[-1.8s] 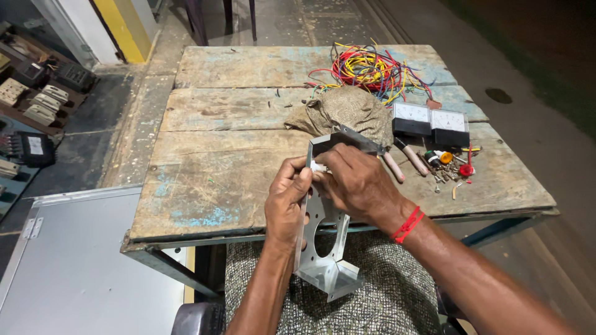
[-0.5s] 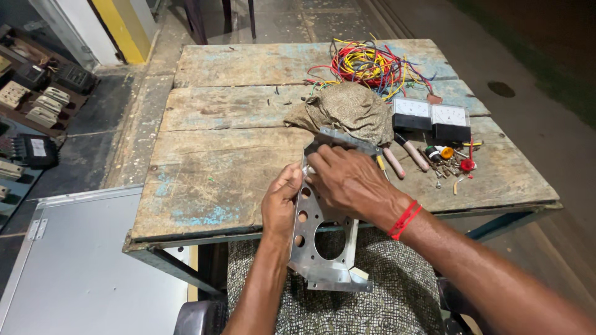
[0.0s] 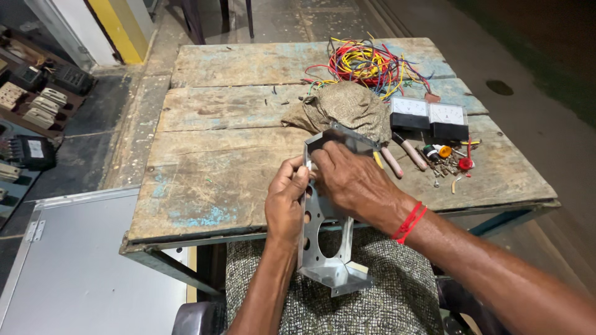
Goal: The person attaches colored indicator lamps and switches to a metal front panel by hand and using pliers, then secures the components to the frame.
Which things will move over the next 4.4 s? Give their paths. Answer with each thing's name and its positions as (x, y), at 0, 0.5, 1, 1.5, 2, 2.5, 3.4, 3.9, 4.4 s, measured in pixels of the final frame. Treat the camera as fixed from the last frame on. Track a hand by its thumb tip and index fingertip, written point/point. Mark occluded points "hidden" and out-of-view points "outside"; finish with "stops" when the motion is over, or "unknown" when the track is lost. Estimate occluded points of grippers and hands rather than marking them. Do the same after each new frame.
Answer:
metal panel with holes: (330, 214) (331, 215) (331, 215) (334, 213) (332, 214) (334, 215) (334, 225) (343, 226) (342, 227)
blue indicator lamp: hidden hidden hidden (317, 169) (310, 169) (307, 169) (323, 174) (332, 177) (329, 174)
left hand: (303, 169)/(312, 159) (309, 170)/(315, 158) (316, 171)/(321, 159) (326, 170)/(330, 159) (298, 168)/(310, 156) (292, 171)/(307, 157) (329, 177)/(334, 164) (340, 176)/(345, 162) (318, 174)/(329, 162)
right hand: (319, 178)/(318, 161) (320, 180)/(323, 167) (329, 182)/(330, 169) (333, 184)/(336, 169) (316, 187)/(323, 154) (309, 180)/(313, 164) (342, 188)/(346, 176) (343, 185)/(350, 178) (331, 198)/(339, 170)

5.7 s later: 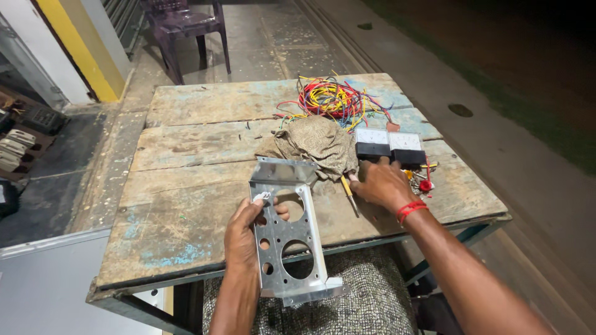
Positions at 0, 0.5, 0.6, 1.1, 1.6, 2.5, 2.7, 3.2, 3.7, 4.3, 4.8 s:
metal panel with holes: (289, 231) (281, 223) (283, 224) (268, 225) (263, 236) (268, 241) (268, 241) (268, 244) (267, 243) (260, 238) (240, 232)
pink-handled pliers: (365, 181) (375, 182) (385, 188) (366, 198) (327, 226) (316, 194) (315, 195) (320, 196) (319, 197) (311, 200) (336, 206)
blue indicator lamp: (263, 197) (248, 194) (252, 192) (247, 186) (249, 191) (264, 194) (264, 195) (268, 197) (267, 196) (243, 193) (213, 194)
left hand: (259, 201)/(269, 197) (243, 195)/(254, 190) (245, 194)/(257, 193) (236, 187)/(253, 189) (235, 189)/(253, 197) (250, 192)/(273, 191) (251, 190)/(276, 187) (254, 191)/(278, 176) (251, 192)/(274, 176) (225, 193)/(255, 199) (195, 192)/(221, 199)
right hand: (351, 184)/(365, 170) (372, 174)/(374, 193) (385, 178)/(396, 199) (377, 208)/(346, 186) (336, 257)/(312, 231) (338, 229)/(314, 167) (333, 221)/(314, 168) (338, 225)/(322, 176) (337, 223)/(325, 179) (338, 230)/(321, 175) (338, 225)/(349, 212)

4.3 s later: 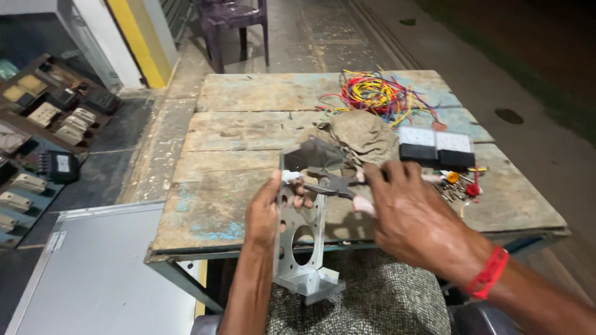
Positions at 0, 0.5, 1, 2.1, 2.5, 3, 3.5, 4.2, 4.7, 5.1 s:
metal panel with holes: (304, 221) (286, 213) (287, 183) (284, 175) (289, 179) (287, 183) stops
pink-handled pliers: (359, 189) (380, 200) (353, 184) (368, 191) stops
blue indicator lamp: (291, 176) (264, 173) (299, 150) (323, 179) (329, 181) stops
red indicator lamp: (472, 190) (472, 190) (472, 190) (474, 183) (453, 177) (422, 191) stops
orange indicator lamp: (452, 177) (452, 177) (452, 177) (452, 177) (453, 176) (455, 175) (457, 174) (392, 211) (381, 224) (376, 222)
left hand: (274, 174)/(301, 184) (246, 170)/(271, 179) (318, 165)/(309, 126) (328, 197)/(324, 161) (332, 193)/(326, 168) (364, 201)/(362, 180) (391, 230)/(393, 208) (382, 225)/(383, 202) (360, 237)/(373, 216) (361, 234)/(368, 220)
right hand: (385, 222)/(373, 165) (380, 219)/(392, 207) (354, 198)/(374, 188) (473, 192)/(477, 178) (451, 182)/(458, 174) (444, 178)/(448, 172) (457, 176)/(463, 177) (395, 218)/(387, 197) (384, 234)/(379, 216) (382, 230)/(382, 215)

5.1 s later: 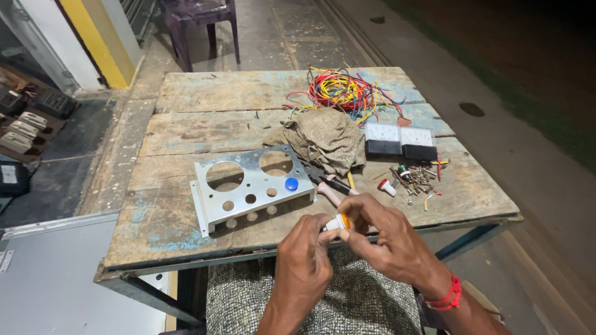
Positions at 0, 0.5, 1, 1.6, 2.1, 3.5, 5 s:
right hand: (343, 230)/(344, 216) (333, 233)/(332, 217) (335, 235)/(333, 218) (335, 245)/(331, 217) (350, 229)/(337, 230) (338, 225)/(330, 237) (338, 233)/(328, 226)

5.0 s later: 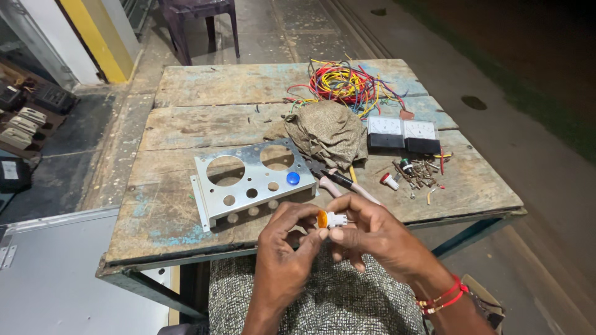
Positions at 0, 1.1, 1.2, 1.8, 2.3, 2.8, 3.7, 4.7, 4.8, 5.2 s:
metal panel with holes: (251, 181) (251, 181) (251, 181) (251, 181) (251, 181) (251, 181) (256, 177) (299, 179) (317, 189) (347, 215)
blue indicator lamp: (292, 178) (292, 178) (292, 178) (292, 178) (292, 178) (292, 178) (296, 177) (309, 130) (327, 142) (346, 162)
orange indicator lamp: (330, 220) (327, 220) (327, 220) (323, 221) (296, 208) (265, 182) (277, 187) (294, 166) (311, 176) (333, 195)
white plastic lamp nut: hidden hidden hidden hidden (336, 218) (328, 220) (318, 215) (326, 187) (331, 191) (347, 201)
left hand: (324, 233)/(324, 213) (320, 232)/(322, 214) (320, 233)/(322, 213) (321, 234)/(322, 214) (288, 219)/(288, 202) (266, 194)/(256, 176) (269, 211)/(286, 172) (295, 194)/(286, 152) (309, 194)/(302, 157) (329, 212)/(321, 181)
right hand: (340, 227)/(330, 220) (336, 224)/(329, 227) (335, 228)/(328, 223) (334, 214)/(321, 236) (334, 223)/(332, 220) (326, 226)/(325, 223) (318, 218)/(319, 223) (322, 198)/(324, 181) (327, 201)/(330, 183) (341, 213)/(349, 189)

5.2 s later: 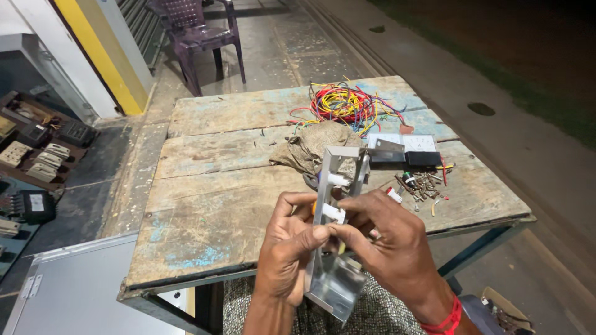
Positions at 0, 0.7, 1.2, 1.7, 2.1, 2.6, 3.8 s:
metal panel with holes: (337, 228) (334, 246) (334, 248) stops
blue indicator lamp: (335, 180) (322, 198) (314, 202) stops
orange indicator lamp: (327, 210) (320, 228) (316, 231) stops
white plastic lamp nut: (341, 216) (326, 230) (319, 232) (317, 232) (317, 232) (312, 231) (311, 232)
left hand: (323, 227)/(316, 198) (316, 244)/(314, 219) (310, 247)/(311, 223) stops
right hand: (336, 227)/(342, 204) (324, 244)/(323, 217) (320, 245)/(322, 222) (322, 248)/(326, 218) (325, 250)/(328, 221) (323, 248)/(320, 219) (321, 253)/(318, 221)

